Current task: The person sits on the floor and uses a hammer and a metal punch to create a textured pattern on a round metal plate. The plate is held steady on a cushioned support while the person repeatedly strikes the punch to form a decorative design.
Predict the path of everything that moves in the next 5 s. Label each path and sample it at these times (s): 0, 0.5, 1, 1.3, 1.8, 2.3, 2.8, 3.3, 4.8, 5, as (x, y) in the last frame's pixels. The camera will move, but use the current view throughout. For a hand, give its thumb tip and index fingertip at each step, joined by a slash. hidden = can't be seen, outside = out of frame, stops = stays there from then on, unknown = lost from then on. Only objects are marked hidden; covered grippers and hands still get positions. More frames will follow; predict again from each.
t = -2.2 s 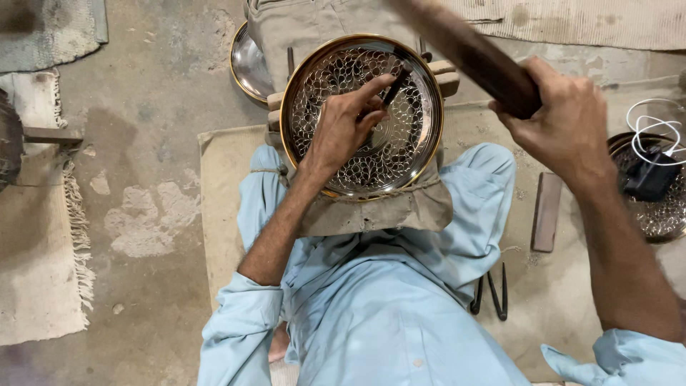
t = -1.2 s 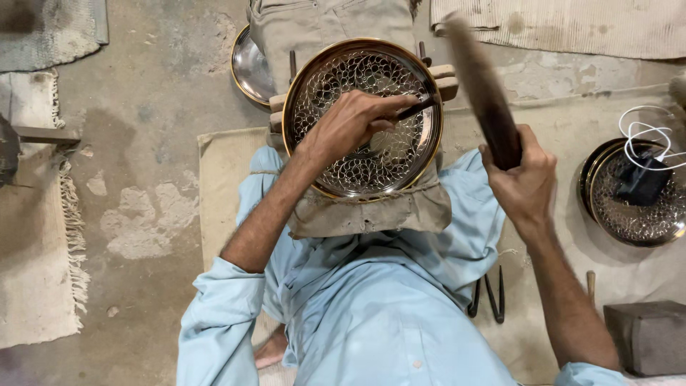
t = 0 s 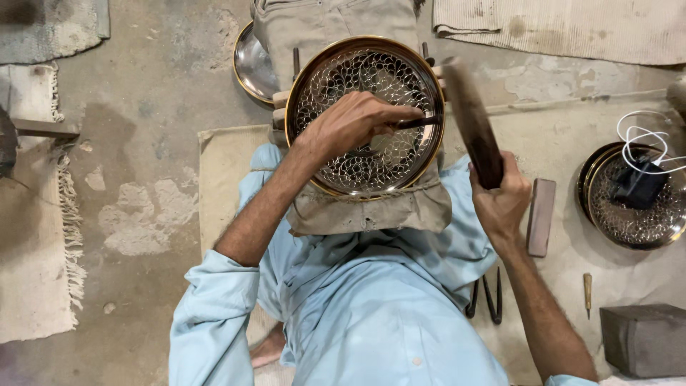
wooden mallet stick: (473, 123) (477, 118) (470, 118) (485, 113) (479, 112) (490, 108) (492, 104) (477, 87) (484, 74) (523, 58)
dark metal punch: (415, 123) (413, 124) (412, 119) (410, 119) (406, 113) (386, 90) (395, 90) stops
left hand: (393, 131)/(423, 114) (392, 129)/(420, 113) (385, 129)/(415, 108) (384, 125)/(413, 107) (387, 128)/(408, 105) (381, 110)/(386, 78) (385, 104)/(395, 75) (387, 109)/(399, 76) stops
right hand: (468, 167)/(483, 160) (472, 164)/(487, 155) (474, 163)/(488, 152) (479, 159)/(495, 148) (485, 157)/(500, 142) (482, 172)/(504, 148) (483, 162)/(511, 127) (498, 140)/(509, 90) (517, 123)/(527, 66) (520, 121)/(528, 67)

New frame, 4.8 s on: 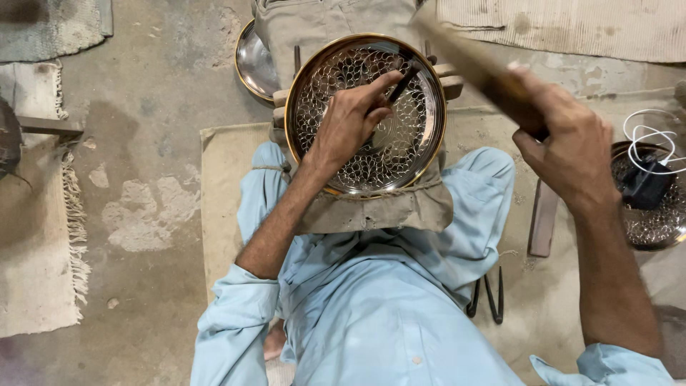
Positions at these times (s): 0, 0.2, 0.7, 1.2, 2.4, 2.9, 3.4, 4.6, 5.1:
wooden mallet stick: (488, 75) (527, 59) (528, 76) (536, 114) (528, 144) (519, 144) (492, 133) (474, 90) (479, 95)
dark metal punch: (399, 89) (400, 92) (408, 99) (418, 111) (414, 125) (415, 125) (395, 91) stops
left hand: (388, 109)/(398, 76) (388, 111)/(401, 76) (392, 117)/(410, 85) (394, 122)/(422, 98) (390, 129)/(421, 113) (386, 125)/(418, 113) (385, 110)/(395, 81) (382, 112)/(390, 82) (380, 113)/(389, 82)
right hand: (521, 125)/(531, 67) (524, 123)/(532, 69) (507, 146)/(526, 92) (489, 174)/(524, 131) (482, 181)/(513, 149) (482, 178)/(503, 157) (486, 185)/(505, 138) (521, 120)/(512, 69) (527, 129)/(515, 81)

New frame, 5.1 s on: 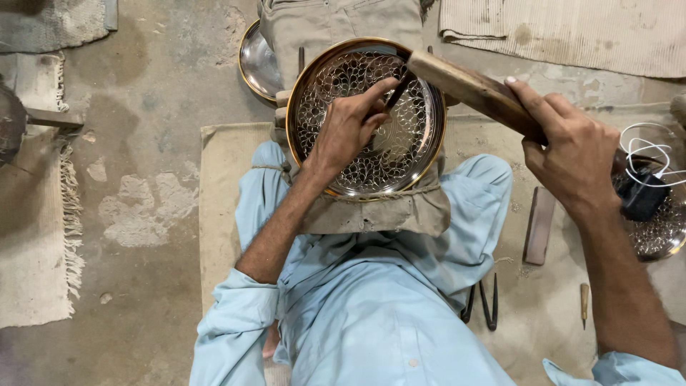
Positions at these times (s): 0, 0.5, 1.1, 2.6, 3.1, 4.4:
wooden mallet stick: (485, 98) (494, 83) (500, 80) (485, 101) (490, 107) (490, 104)
right hand: (532, 133)/(521, 84) (538, 118)/(534, 67) (533, 126)/(538, 69) (531, 135)/(521, 86) (531, 132)/(515, 87) (529, 130)/(533, 82)

